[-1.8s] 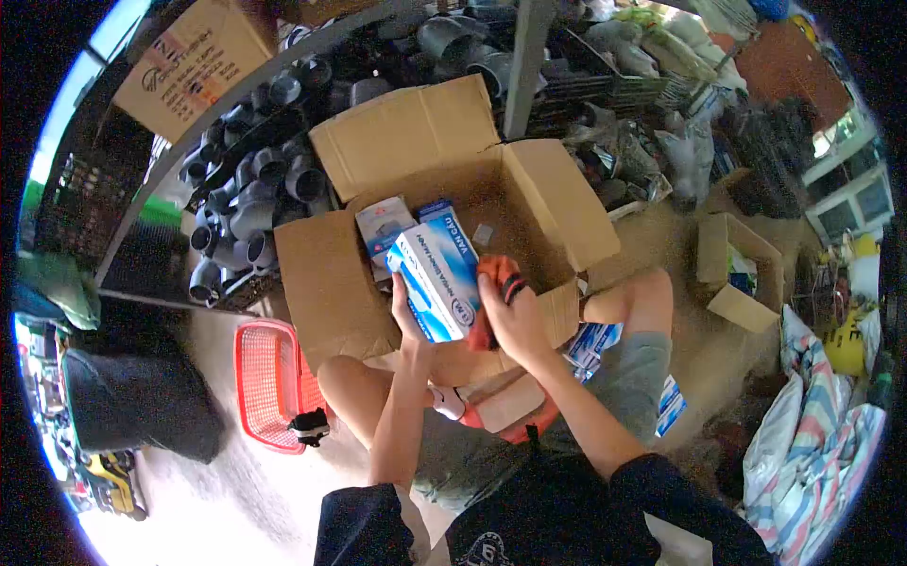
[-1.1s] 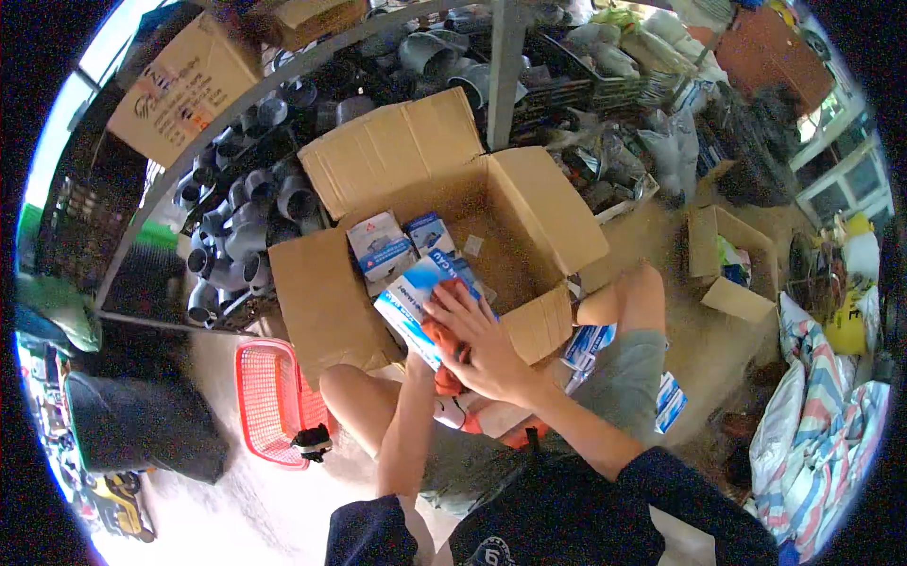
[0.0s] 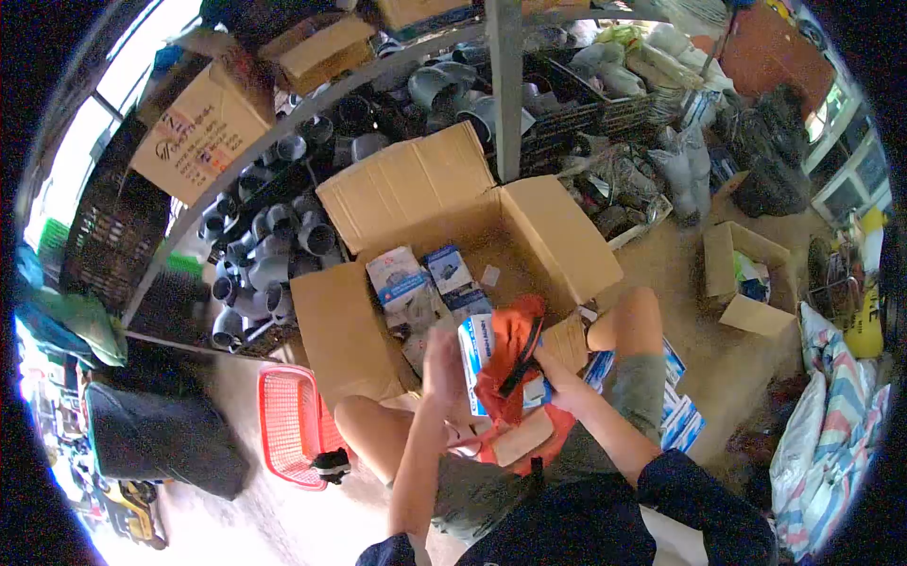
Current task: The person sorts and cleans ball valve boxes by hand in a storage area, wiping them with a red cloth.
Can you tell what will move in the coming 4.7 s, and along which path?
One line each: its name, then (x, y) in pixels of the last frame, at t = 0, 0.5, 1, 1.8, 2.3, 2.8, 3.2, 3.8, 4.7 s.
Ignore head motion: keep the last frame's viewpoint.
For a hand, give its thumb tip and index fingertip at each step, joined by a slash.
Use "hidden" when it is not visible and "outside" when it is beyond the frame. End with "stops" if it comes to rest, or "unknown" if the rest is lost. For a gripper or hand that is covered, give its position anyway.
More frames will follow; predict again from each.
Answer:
blue and white ball valve box: (496, 365) (550, 343) (549, 307) (567, 324) (529, 314) (553, 347) (544, 366) (544, 349) (528, 345)
red cloth with black trim: (510, 357) (524, 338) (569, 340) (564, 349) (558, 322) (500, 359) (498, 387) (531, 319) (492, 360)
left hand: (442, 329)/(468, 324) (515, 341)/(467, 298) (578, 351)/(573, 336) (572, 275)/(566, 248) (566, 329)/(566, 296) (529, 297)/(526, 290) (514, 314)/(512, 294) (544, 305)/(530, 291) (481, 358)/(471, 334)
right hand: (524, 357)/(516, 342) (559, 288)/(521, 296) (584, 284)/(555, 278) (581, 294)/(551, 286) (572, 291)/(540, 281) (562, 296)/(535, 300) (539, 334)/(520, 325) (538, 307)/(517, 308) (546, 342)/(536, 287)

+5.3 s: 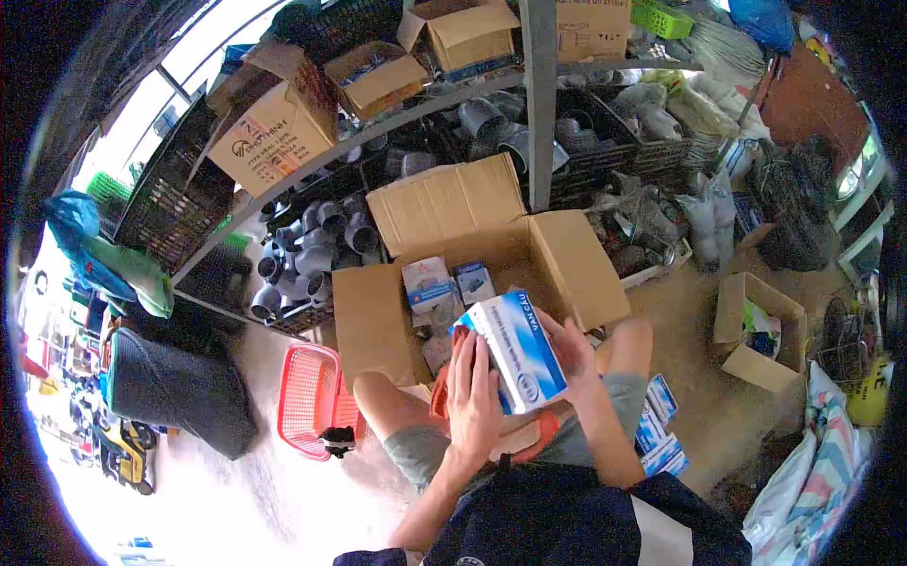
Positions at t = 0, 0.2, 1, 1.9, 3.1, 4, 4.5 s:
blue and white ball valve box: (513, 351) (508, 346) (526, 328) (538, 369) (490, 398) (482, 410) (529, 431)
red cloth with black trim: (448, 379) (470, 363) (517, 361) (514, 335) (426, 429) (417, 387) (463, 387)
left hand: (495, 373)/(483, 339) (502, 370)/(497, 339) (564, 422)/(582, 394) (519, 335)/(509, 295) (437, 388)/(450, 359) (438, 405)/(413, 375) (491, 417)/(476, 380)
right hand: (549, 330)/(528, 307) (534, 334)/(510, 331) (552, 344)/(533, 328) (556, 352)/(528, 346) (503, 380)/(513, 328) (525, 379)/(515, 359) (546, 382)/(514, 382)

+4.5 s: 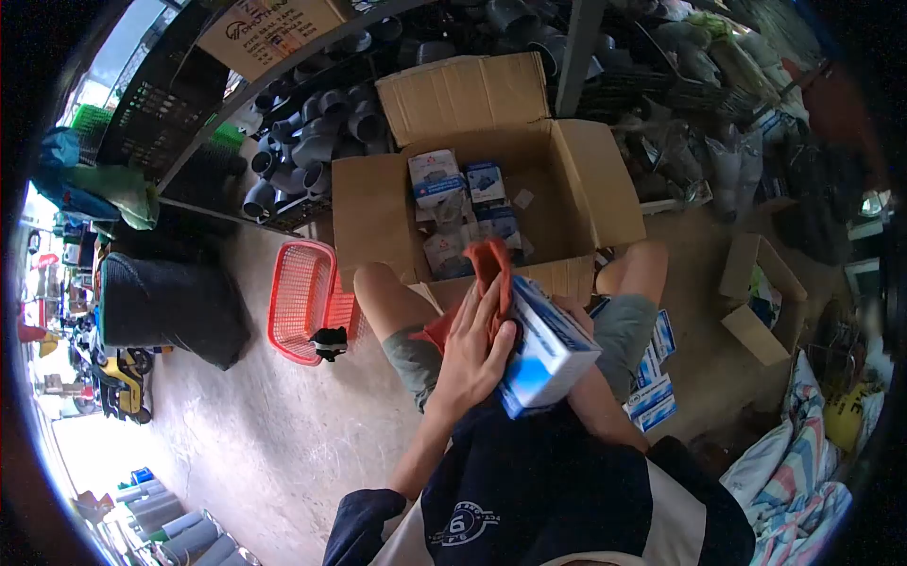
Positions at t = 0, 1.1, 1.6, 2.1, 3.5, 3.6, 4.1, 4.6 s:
blue and white ball valve box: (544, 348) (502, 300) (499, 297) (479, 261) (466, 361) (447, 357) (667, 354) (645, 462)
red cloth with black trim: (482, 290) (436, 263) (428, 263) (445, 307) (554, 280) (543, 280) (528, 292) (493, 309)
left hand: (512, 328)/(497, 283) (417, 290)/(435, 257) (414, 301)/(434, 268) (485, 350)/(445, 308) (540, 312)/(531, 270) (536, 299)/(520, 266) (526, 271)/(529, 262) (480, 295)/(480, 283)
right hand: (569, 295)/(534, 291) (533, 288)/(551, 259) (519, 288)/(524, 275) (514, 288)/(524, 275) (538, 364)/(530, 278) (543, 368)/(539, 289) (707, 373)/(702, 351) (651, 470)/(641, 461)

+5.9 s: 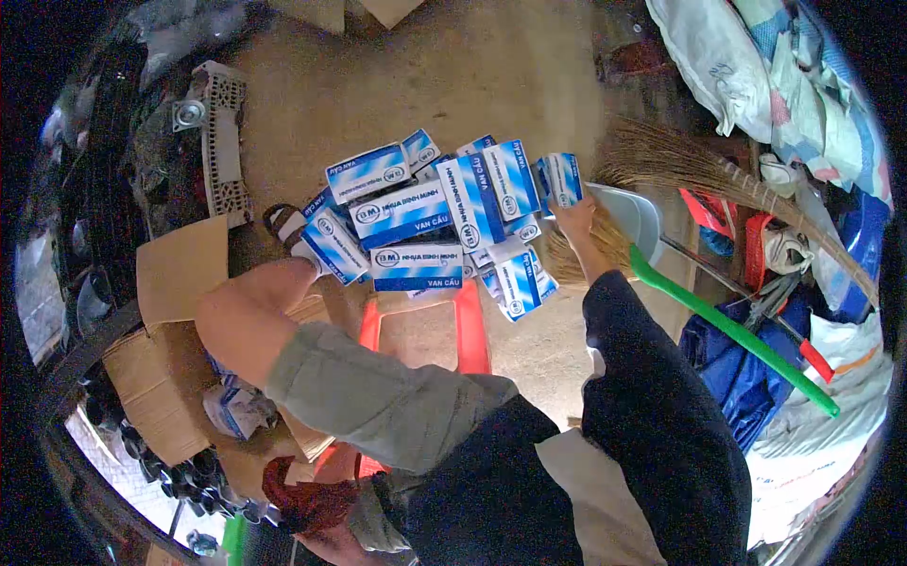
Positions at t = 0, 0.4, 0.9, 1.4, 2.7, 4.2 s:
blue and white ball valve box: (560, 181) (550, 192) (514, 263) hidden hidden hidden
red cloth with black trim: (312, 498) (310, 496) (282, 514) (291, 497) (285, 474) (272, 478)
left hand: (292, 521)/(287, 498) (299, 511)/(293, 488) (300, 544)/(278, 520) (280, 505)/(265, 480) (274, 481)/(260, 460) (271, 489)/(268, 477)
right hand: (542, 217)/(574, 201) (550, 222)/(548, 220) (484, 144)/(488, 118) (252, 559)/(214, 547) (273, 551)/(263, 550) (248, 473)/(253, 457)

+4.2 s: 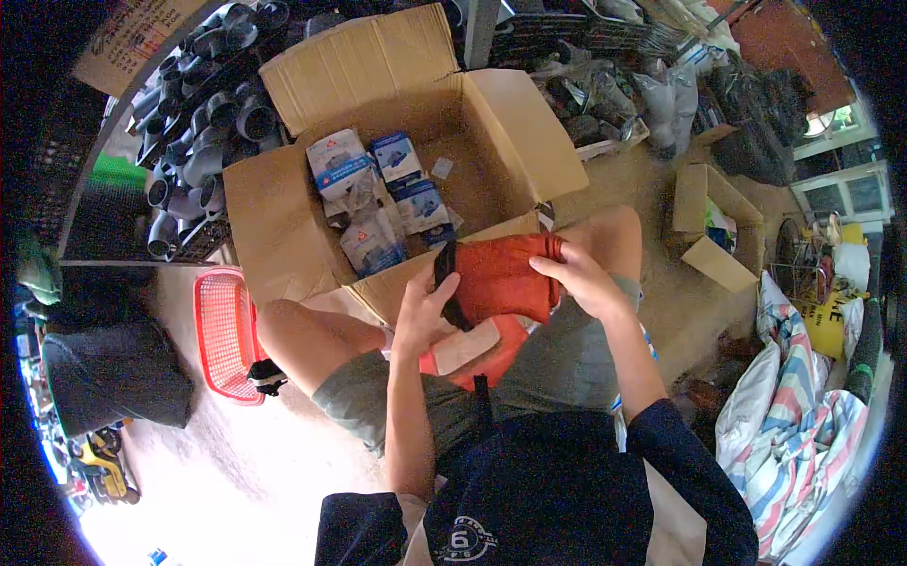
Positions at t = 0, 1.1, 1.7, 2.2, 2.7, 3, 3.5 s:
red cloth with black trim: (499, 280) (509, 282) (496, 279) (473, 274) (485, 283) (488, 280) (490, 262)
left hand: (457, 272)/(457, 265) (449, 264)/(458, 260) (444, 266)/(445, 248) (475, 273)/(457, 253) (489, 311)/(480, 251) (460, 299)/(456, 261) (423, 272)/(420, 263)
right hand: (535, 259)/(526, 257) (559, 271)/(549, 251) (534, 285)/(525, 252) (486, 316)/(485, 285) (491, 301)/(492, 278) (515, 265)/(514, 260) (555, 236)/(550, 252)

